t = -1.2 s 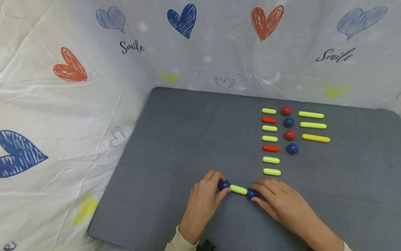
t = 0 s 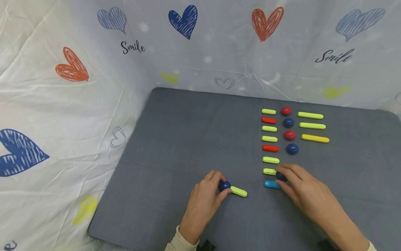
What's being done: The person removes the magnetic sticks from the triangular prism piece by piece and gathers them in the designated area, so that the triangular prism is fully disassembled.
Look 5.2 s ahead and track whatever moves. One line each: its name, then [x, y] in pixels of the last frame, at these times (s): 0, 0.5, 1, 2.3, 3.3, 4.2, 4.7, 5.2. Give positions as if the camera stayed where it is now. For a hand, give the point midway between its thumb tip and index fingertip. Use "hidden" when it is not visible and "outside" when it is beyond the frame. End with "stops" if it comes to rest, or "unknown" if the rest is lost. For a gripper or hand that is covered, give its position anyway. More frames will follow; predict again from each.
dark blue magnetic ball: [282, 176] [299, 163] stops
short lime-green magnetic stick: [239, 192] [239, 192] [239, 192] [237, 191] [268, 196] [271, 198] [276, 200] [281, 201]
left hand: [227, 188] [227, 189] [227, 189] [227, 188] [228, 189] [228, 188] [216, 175] [209, 180]
right hand: [274, 178] [294, 164] [291, 163] [233, 193] [264, 197] [264, 198] [250, 190] [224, 191]

